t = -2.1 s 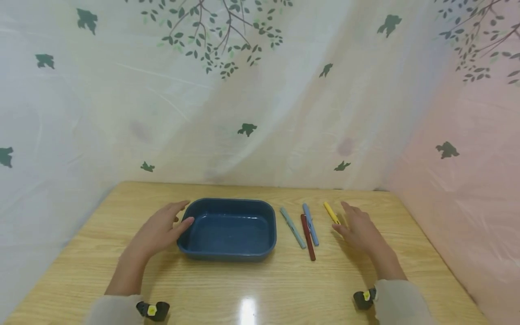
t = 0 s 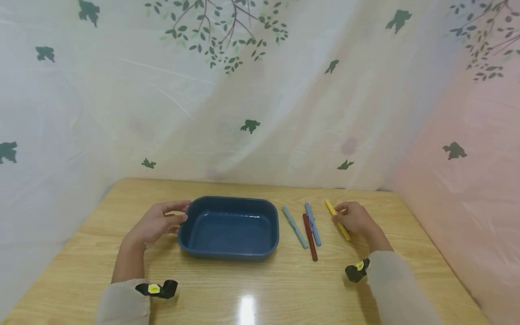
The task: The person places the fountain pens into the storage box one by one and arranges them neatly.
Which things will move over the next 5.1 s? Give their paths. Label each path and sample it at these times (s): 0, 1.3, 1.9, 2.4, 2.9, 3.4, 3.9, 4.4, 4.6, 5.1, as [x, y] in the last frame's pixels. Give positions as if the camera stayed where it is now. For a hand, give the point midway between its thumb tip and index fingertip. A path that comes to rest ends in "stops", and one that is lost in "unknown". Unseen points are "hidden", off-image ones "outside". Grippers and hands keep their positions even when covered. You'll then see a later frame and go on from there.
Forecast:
yellow fountain pen: [338, 220] [308, 204] [273, 203] [245, 209] [220, 219] [211, 224] [209, 228] stops
right hand: [335, 215] [305, 197] [272, 197] [245, 203] [220, 212] [212, 218] [209, 227] stops

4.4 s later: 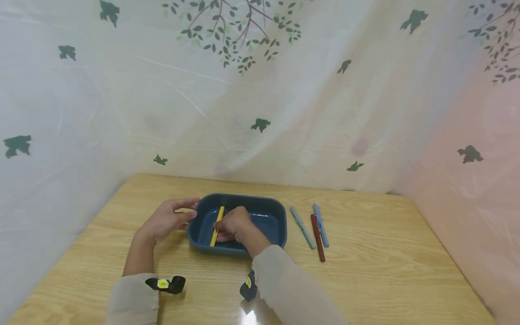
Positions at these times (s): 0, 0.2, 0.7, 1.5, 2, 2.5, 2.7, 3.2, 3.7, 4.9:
blue fountain pen: [321, 225] [321, 225] [321, 225] [321, 225] [321, 225] [321, 225] [321, 225] [321, 225] [322, 225] [318, 213]
right hand: [217, 226] [217, 226] [218, 227] [239, 198] [270, 191] [300, 194] [311, 202] [324, 216] [321, 219] [319, 206]

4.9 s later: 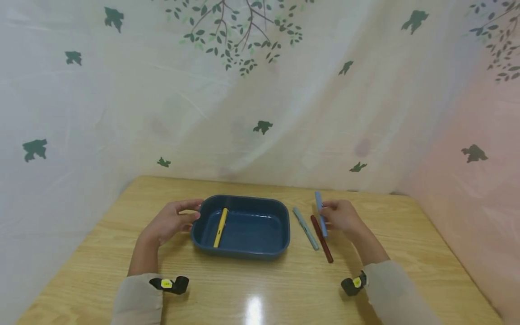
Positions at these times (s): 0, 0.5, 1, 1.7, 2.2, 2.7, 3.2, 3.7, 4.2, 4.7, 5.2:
blue fountain pen: [321, 214] [305, 207] [283, 207] [249, 219] [235, 225] [229, 227] [233, 228] stops
right hand: [322, 207] [306, 200] [284, 200] [250, 213] [236, 221] [231, 224] [234, 227] [235, 228] [236, 227] [238, 223] [259, 202]

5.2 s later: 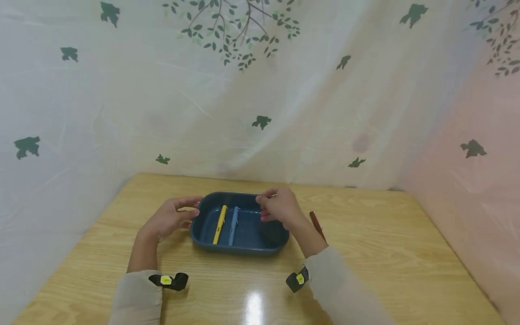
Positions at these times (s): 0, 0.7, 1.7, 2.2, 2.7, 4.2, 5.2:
red fountain pen: [320, 233] [320, 233] [320, 233] [320, 233] [321, 224] [306, 201] [262, 206]
right hand: [258, 199] [306, 190] [324, 211] [321, 218] [318, 219] [303, 196] [259, 202]

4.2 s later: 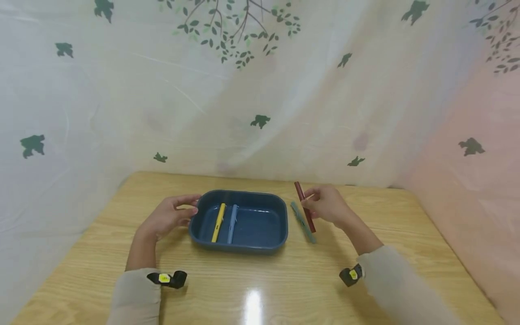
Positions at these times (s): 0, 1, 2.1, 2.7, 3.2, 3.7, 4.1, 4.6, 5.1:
red fountain pen: [305, 207] [258, 211] [246, 224] stops
right hand: [303, 200] [257, 205] [247, 220] [246, 225] [247, 225] [249, 225] [251, 221] [262, 206] [292, 201]

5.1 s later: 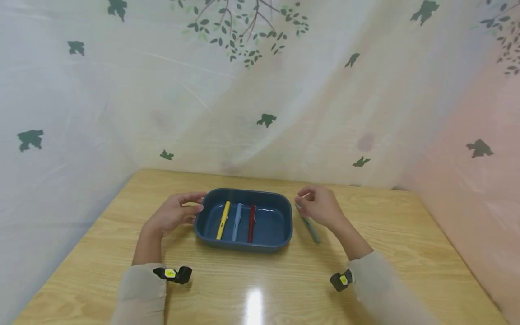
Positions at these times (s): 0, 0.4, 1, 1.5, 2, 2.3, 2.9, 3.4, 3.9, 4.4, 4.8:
pale green fountain pen: [308, 223] [308, 223] [307, 222] [311, 221] [315, 219] [312, 222] [312, 221] [314, 219] [318, 217] stops
right hand: [297, 199] [309, 216] [311, 226] [314, 226] [320, 223] [321, 223] [309, 214] [310, 212] [317, 210] [317, 215] [318, 216]

